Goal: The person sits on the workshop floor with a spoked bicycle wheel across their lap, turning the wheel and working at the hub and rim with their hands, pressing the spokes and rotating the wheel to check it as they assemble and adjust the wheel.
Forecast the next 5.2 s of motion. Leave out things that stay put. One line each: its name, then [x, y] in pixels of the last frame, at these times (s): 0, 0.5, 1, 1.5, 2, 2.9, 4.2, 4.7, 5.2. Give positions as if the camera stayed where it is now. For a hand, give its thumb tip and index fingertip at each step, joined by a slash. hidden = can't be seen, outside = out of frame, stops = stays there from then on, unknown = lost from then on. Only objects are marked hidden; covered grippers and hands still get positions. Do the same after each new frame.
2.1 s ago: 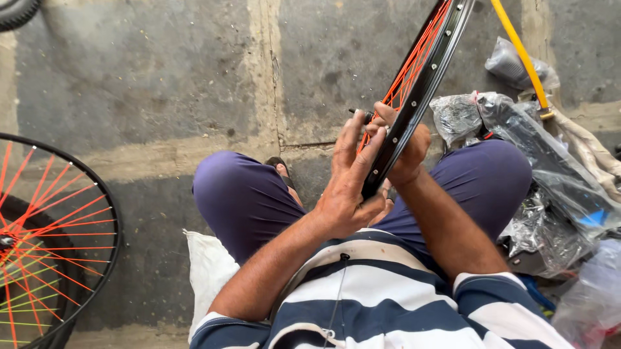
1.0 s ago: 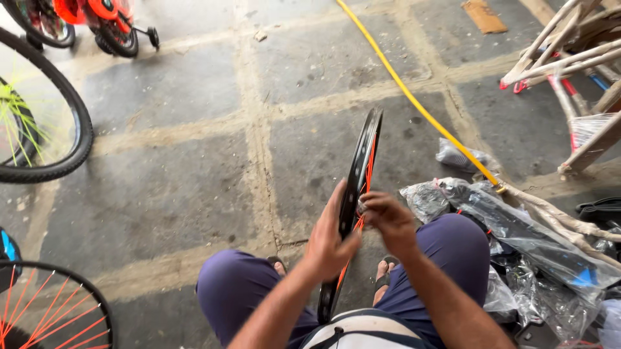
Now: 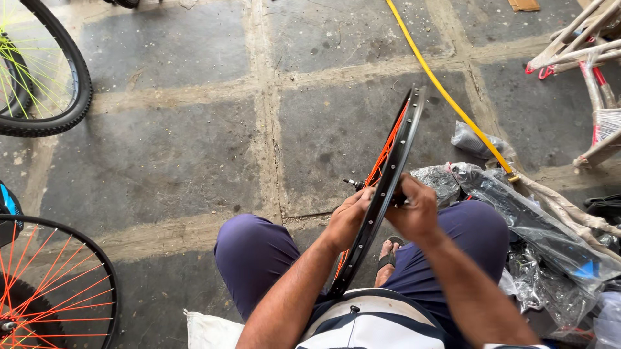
small metal spoke key: [405, 202] [403, 202] [402, 207] [399, 207] [402, 207] [400, 208] [401, 215] [399, 212] [392, 213]
left hand: [372, 189]/[390, 186] [370, 195]/[382, 185] [373, 196]/[390, 196] [365, 198]/[383, 195] [365, 204]/[379, 193] [366, 204]/[381, 198] [369, 208]/[387, 204] [369, 209]/[386, 202] [365, 195]/[374, 187]
right hand: [374, 201]/[378, 185] [368, 197]/[381, 182] [379, 211]/[378, 189] [383, 216]/[373, 185] [379, 207]/[379, 192] [376, 211]/[374, 183] [377, 224]/[371, 195] [374, 209]/[380, 190] [362, 208]/[377, 191]

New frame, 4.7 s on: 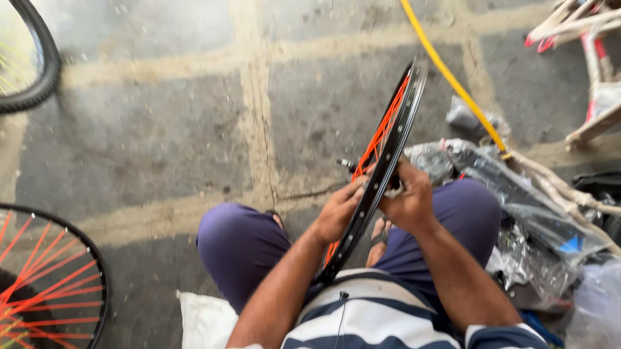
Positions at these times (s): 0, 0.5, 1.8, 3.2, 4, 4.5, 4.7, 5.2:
black bicycle wheel with orange spokes: [380, 173] [372, 177] [373, 159] [372, 155] [370, 156] [377, 156] stops
small metal spoke key: [393, 192] [385, 193] hidden [385, 181] [385, 179] [385, 177] [385, 179] [385, 183]
left hand: [361, 189]/[380, 181] [357, 174]/[367, 165] [368, 199]/[365, 166] [378, 220]/[337, 168] [380, 223]/[339, 170] [378, 221]/[356, 174] [382, 220]/[358, 173] [382, 223]/[360, 177]
right hand: [367, 189]/[374, 168] [355, 188]/[370, 169] [378, 171]/[378, 156] [355, 174]/[383, 171] [369, 192]/[360, 173] [388, 186]/[377, 167] [372, 193]/[363, 160] [356, 178]/[359, 165]

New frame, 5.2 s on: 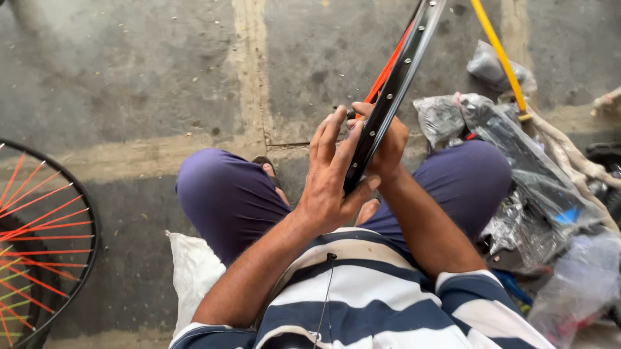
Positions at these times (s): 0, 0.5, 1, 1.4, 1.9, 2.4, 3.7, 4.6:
black bicycle wheel with orange spokes: [384, 105] [380, 99] [384, 99] [388, 99] [382, 105] [379, 102] [379, 119] [381, 116]
left hand: [377, 180]/[358, 125] [375, 179]/[353, 123] [378, 186]/[359, 126] [381, 185]/[362, 126] [375, 184]/[354, 127] [375, 185]/[355, 127] [372, 188]/[358, 133] [375, 195]/[356, 138]
right hand: [354, 125]/[359, 110] [355, 124]/[383, 135] [397, 142]/[372, 121] [367, 147]/[355, 124] [380, 152]/[361, 129] [361, 135]/[376, 118] [371, 160]/[353, 128] [384, 142]/[376, 123]

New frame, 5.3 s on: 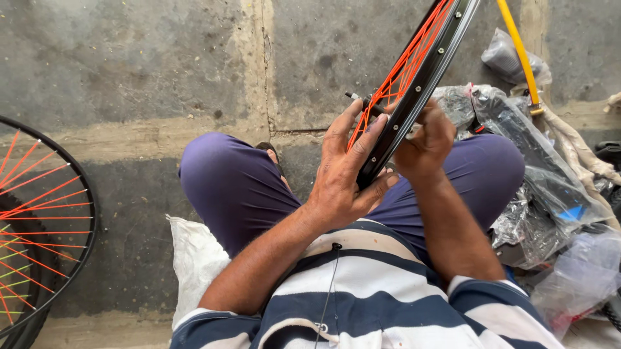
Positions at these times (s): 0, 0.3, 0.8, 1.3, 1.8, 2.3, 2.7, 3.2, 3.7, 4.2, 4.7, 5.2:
black bicycle wheel with orange spokes: [406, 97] [403, 98] [397, 100] [398, 99] [402, 99] [398, 101] [400, 101] [397, 103] [407, 105] [398, 105] [399, 103] [393, 110]
left hand: [395, 178]/[380, 117] [394, 180]/[379, 118] [392, 178]/[373, 115] [390, 178]/[374, 116] [393, 180]/[376, 120] [388, 179]/[372, 120] [390, 180]/[374, 120] [389, 182]/[373, 122] [394, 184]/[381, 126] [388, 184]/[373, 125] [389, 183]/[373, 123] [368, 200]/[348, 154]
right hand: [389, 120]/[403, 116] [406, 124]/[390, 107] [392, 147]/[385, 100] [386, 124]/[392, 116] [378, 131]/[387, 109] [401, 123]/[388, 107] [377, 139]/[383, 113] [392, 130]/[394, 117] [377, 119]/[407, 126] [404, 132]/[387, 116] [388, 147]/[385, 110] [409, 136]/[403, 118]

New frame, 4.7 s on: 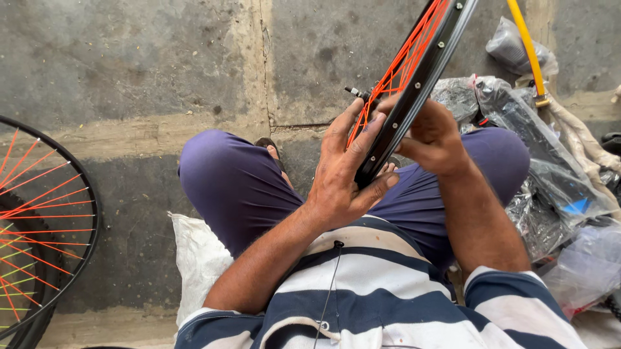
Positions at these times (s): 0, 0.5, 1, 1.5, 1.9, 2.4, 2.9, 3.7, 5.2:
black bicycle wheel with orange spokes: [406, 95] [399, 103] [394, 103] [384, 101] [390, 93] [391, 100] [393, 103] [392, 107] [398, 109]
small metal spoke key: hidden hidden hidden hidden [414, 107] [421, 124] [421, 127] [420, 131] [412, 133]
left hand: [396, 179]/[379, 117] [374, 196]/[353, 150] [387, 167]/[385, 102] [392, 166]/[359, 83] [381, 121]/[384, 69] [377, 102]/[396, 93] [375, 105]/[393, 106] [373, 119]/[394, 107] [375, 117]/[394, 108]
right hand: [394, 142]/[391, 103] [417, 130]/[411, 111] [398, 139]/[404, 124] [381, 141]/[376, 98] [391, 102]/[403, 75] [395, 111]/[403, 79] [376, 99]/[404, 103] [388, 121]/[402, 118] [366, 119]/[410, 129]

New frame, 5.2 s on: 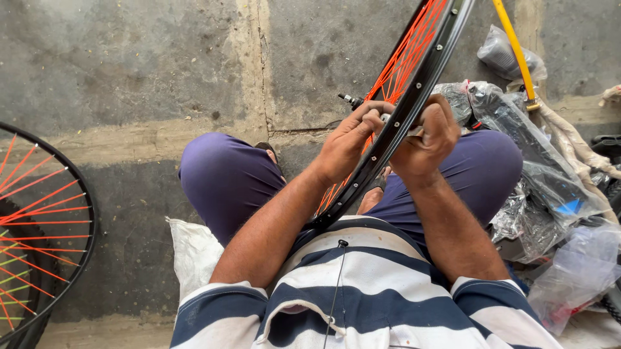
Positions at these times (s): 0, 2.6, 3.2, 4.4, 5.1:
black bicycle wheel with orange spokes: [400, 109] [386, 109] [412, 66] [415, 65] [398, 65]
small metal spoke key: [414, 131] hidden [419, 85] [405, 80] [416, 71]
left hand: [376, 117]/[395, 108] [370, 158]/[370, 115] [404, 123]/[395, 74] [401, 138]/[384, 131] [399, 94]/[400, 20]

